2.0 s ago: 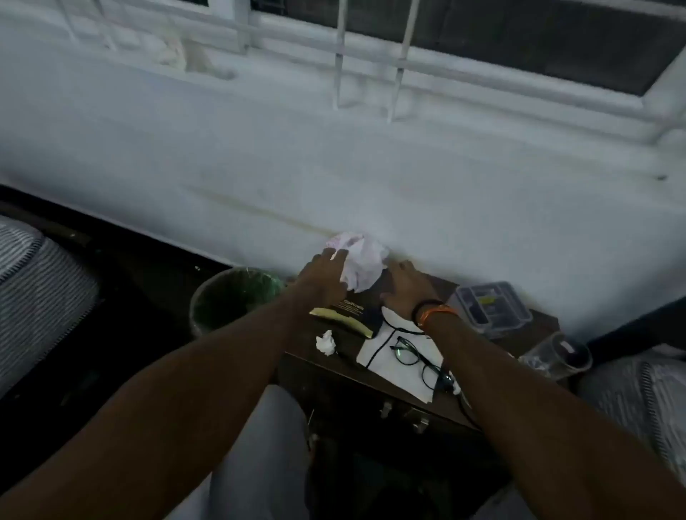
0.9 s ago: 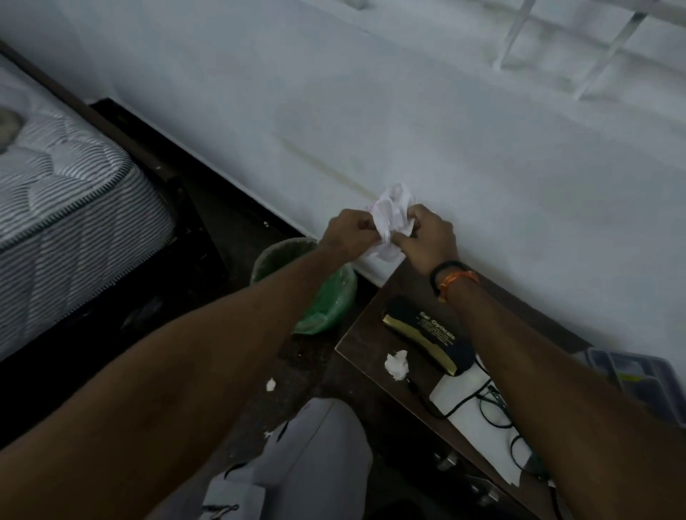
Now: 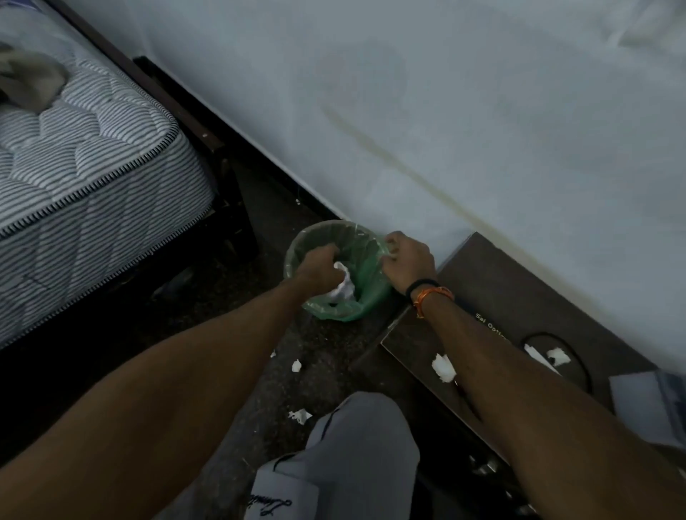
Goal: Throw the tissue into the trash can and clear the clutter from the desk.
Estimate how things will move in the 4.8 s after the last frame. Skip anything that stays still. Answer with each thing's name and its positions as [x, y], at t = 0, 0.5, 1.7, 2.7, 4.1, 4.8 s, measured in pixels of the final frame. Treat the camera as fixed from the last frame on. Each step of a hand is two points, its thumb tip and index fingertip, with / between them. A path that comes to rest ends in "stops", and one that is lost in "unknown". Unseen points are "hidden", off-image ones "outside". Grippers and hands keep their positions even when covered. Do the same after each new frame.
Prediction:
small white tissue wad: [443, 368] [443, 368] [531, 353] hidden hidden hidden
small white tissue scrap: [557, 356] [557, 356] [557, 356] [563, 360] [554, 325] hidden
small white tissue scrap: hidden hidden [615, 495] [680, 486] hidden hidden
left hand: [340, 272]/[334, 260] [421, 306]/[421, 305] [539, 357]/[537, 361] [580, 369]/[589, 363] [576, 345]/[580, 350] [374, 251]/[372, 247]
right hand: [384, 255]/[387, 242] [535, 290]/[521, 287] outside/[641, 508] outside outside [389, 253]/[381, 254]

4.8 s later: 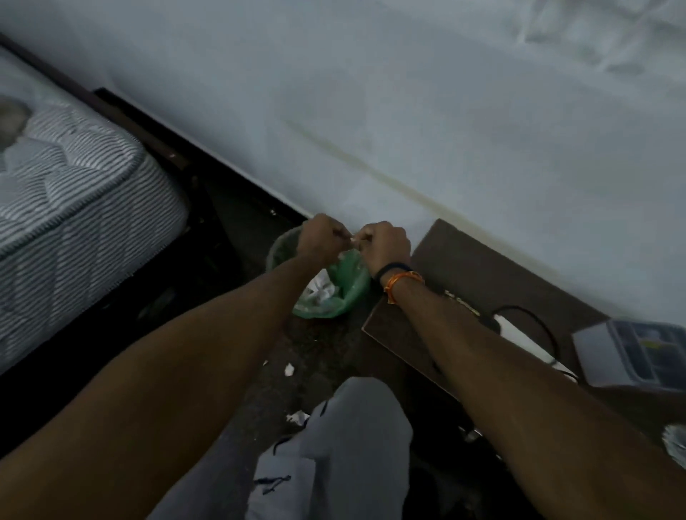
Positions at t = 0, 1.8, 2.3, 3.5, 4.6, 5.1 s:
tiny white tissue scrap: [265, 362] [262, 348] hidden hidden hidden hidden
tiny white tissue scrap: [289, 370] [289, 366] [293, 390] hidden hidden hidden
ragged white tissue scrap: [298, 418] [298, 418] [296, 413] [282, 298] hidden hidden
left hand: [350, 244]/[348, 241] [278, 377]/[272, 372] [273, 369]/[269, 360] [262, 290]/[262, 290] [442, 291]/[441, 278] [489, 304]/[469, 280]
right hand: [363, 244]/[356, 246] [296, 386]/[285, 373] [296, 394]/[298, 399] [285, 302]/[282, 298] [537, 309]/[521, 299] [563, 387]/[564, 390]

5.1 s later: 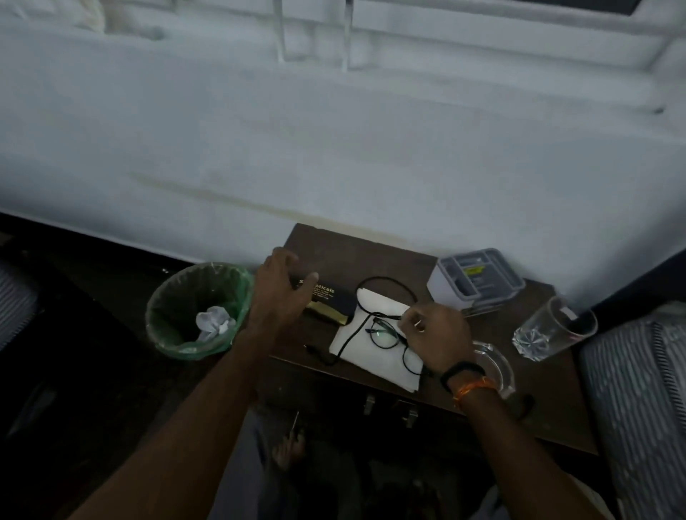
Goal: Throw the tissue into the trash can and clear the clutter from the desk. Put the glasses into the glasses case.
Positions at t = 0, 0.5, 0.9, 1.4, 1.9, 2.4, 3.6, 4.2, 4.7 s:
black-framed glasses: [398, 344] [393, 338] [406, 330] [408, 322] [404, 297] [407, 282] [381, 276] [387, 272] [404, 276]
black glasses case with gold lettering: [324, 299] [317, 300] [317, 302] [316, 303] [315, 278] [358, 277] [384, 262] [395, 260] [407, 270]
left hand: [317, 275]/[298, 261] [306, 319]/[298, 262] [287, 315]/[273, 299] [301, 323]/[297, 276] [305, 296]/[293, 275] [347, 293]/[318, 257] [363, 300]/[358, 244] [375, 289]/[368, 239] [389, 288]/[371, 249]
right hand: [402, 324]/[403, 326] [395, 348]/[401, 339] [414, 341]/[417, 338] [401, 329]/[413, 327] [403, 297]/[400, 294] [406, 281]/[403, 280] [389, 271]/[381, 268] [402, 269]/[398, 252] [464, 253]/[453, 249]

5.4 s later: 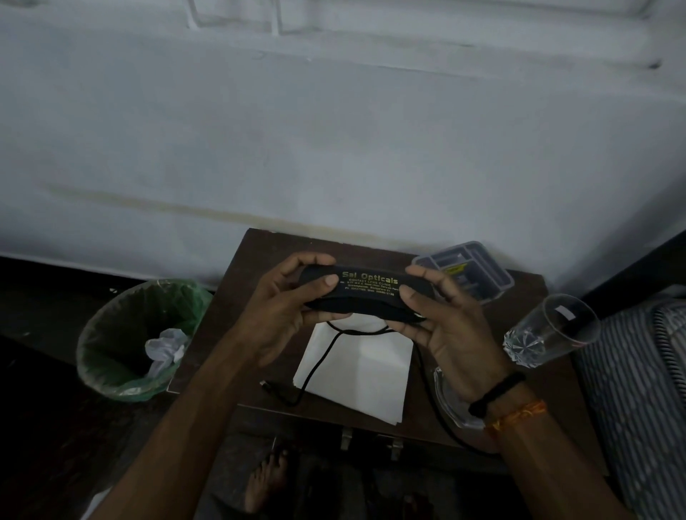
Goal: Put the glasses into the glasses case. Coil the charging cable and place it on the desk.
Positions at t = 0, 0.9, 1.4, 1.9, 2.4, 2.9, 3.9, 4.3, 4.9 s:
black glasses case with gold lettering: [368, 293] [320, 297] [291, 255] [288, 250] stops
black charging cable: [354, 332] [354, 332] [354, 332] [354, 332] [354, 332] [365, 330] [349, 265] [366, 280] [349, 249]
left hand: [331, 285]/[334, 266] [303, 326]/[302, 274] [278, 284]/[275, 242] [276, 279]/[271, 237] [376, 312]/[370, 272] [357, 350]/[345, 313] [321, 258]/[325, 274] [345, 290]/[357, 308] [327, 248]/[345, 242]
right hand: [406, 295]/[404, 274] [349, 299]/[364, 266] [390, 294]/[382, 292] [411, 299]/[405, 297] [461, 313]/[452, 315] [420, 355]/[419, 345] [396, 300]/[405, 285] [414, 276]/[400, 262] [385, 289]/[365, 276]

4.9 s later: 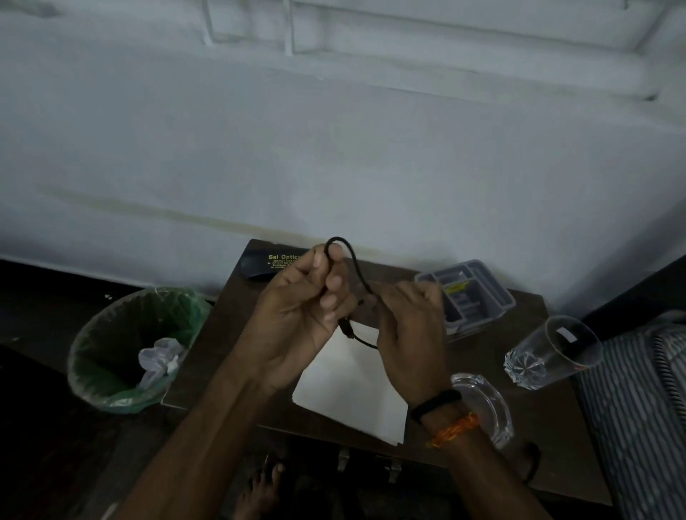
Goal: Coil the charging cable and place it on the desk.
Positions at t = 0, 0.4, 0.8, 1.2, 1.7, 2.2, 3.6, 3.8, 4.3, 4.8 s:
black charging cable: [353, 263] [334, 286] [342, 297] [367, 302] [372, 306] [344, 298] [405, 310] [385, 303] [361, 290] [395, 304]
left hand: [334, 263]/[352, 258] [346, 276]/[354, 240] [346, 286]/[347, 245] [362, 313]/[381, 293] [364, 297]/[395, 321] [345, 270]/[365, 254] [389, 324]/[400, 342] [380, 298]/[399, 315] [366, 296]/[378, 283] [391, 309]/[394, 331]
right hand: [389, 304]/[368, 291] [372, 313]/[357, 322] [365, 309]/[363, 326] [392, 290]/[383, 296] [405, 277]/[393, 284] [365, 314]/[358, 332] [434, 277]/[424, 260] [422, 289]/[408, 298] [369, 318]/[380, 343] [424, 275]/[410, 297]

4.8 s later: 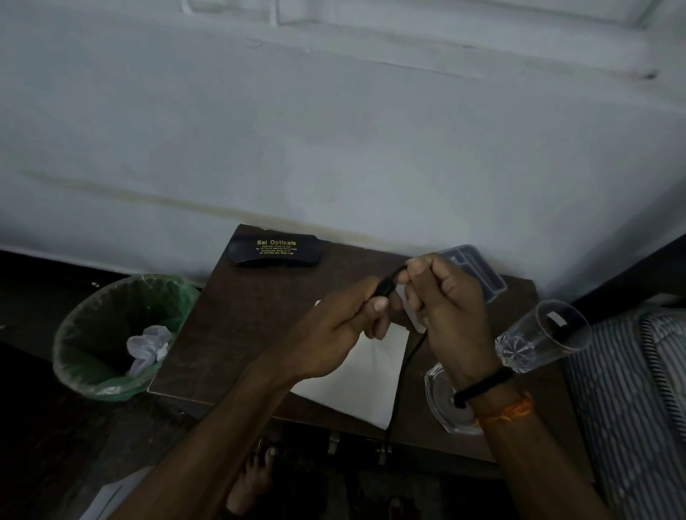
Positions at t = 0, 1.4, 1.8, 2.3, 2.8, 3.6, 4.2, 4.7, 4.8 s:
black charging cable: [385, 289] [365, 287] [345, 283] [362, 297] [364, 316] [368, 323] [370, 337] [388, 324] [389, 322]
left hand: [380, 295]/[384, 317] [363, 280]/[389, 293] [348, 282]/[368, 269] [371, 289]/[387, 288] [368, 297]/[384, 325] [371, 295]/[365, 300] [371, 313]/[371, 317] [384, 314]/[388, 294] [378, 318]/[383, 304]
right hand: [415, 260]/[400, 282] [408, 287]/[404, 310] [357, 321]/[367, 347] [366, 321]/[363, 335] [399, 297]/[390, 293] [387, 291]/[375, 307] [396, 307]/[373, 306] [392, 302]/[375, 297] [392, 300]/[377, 296]

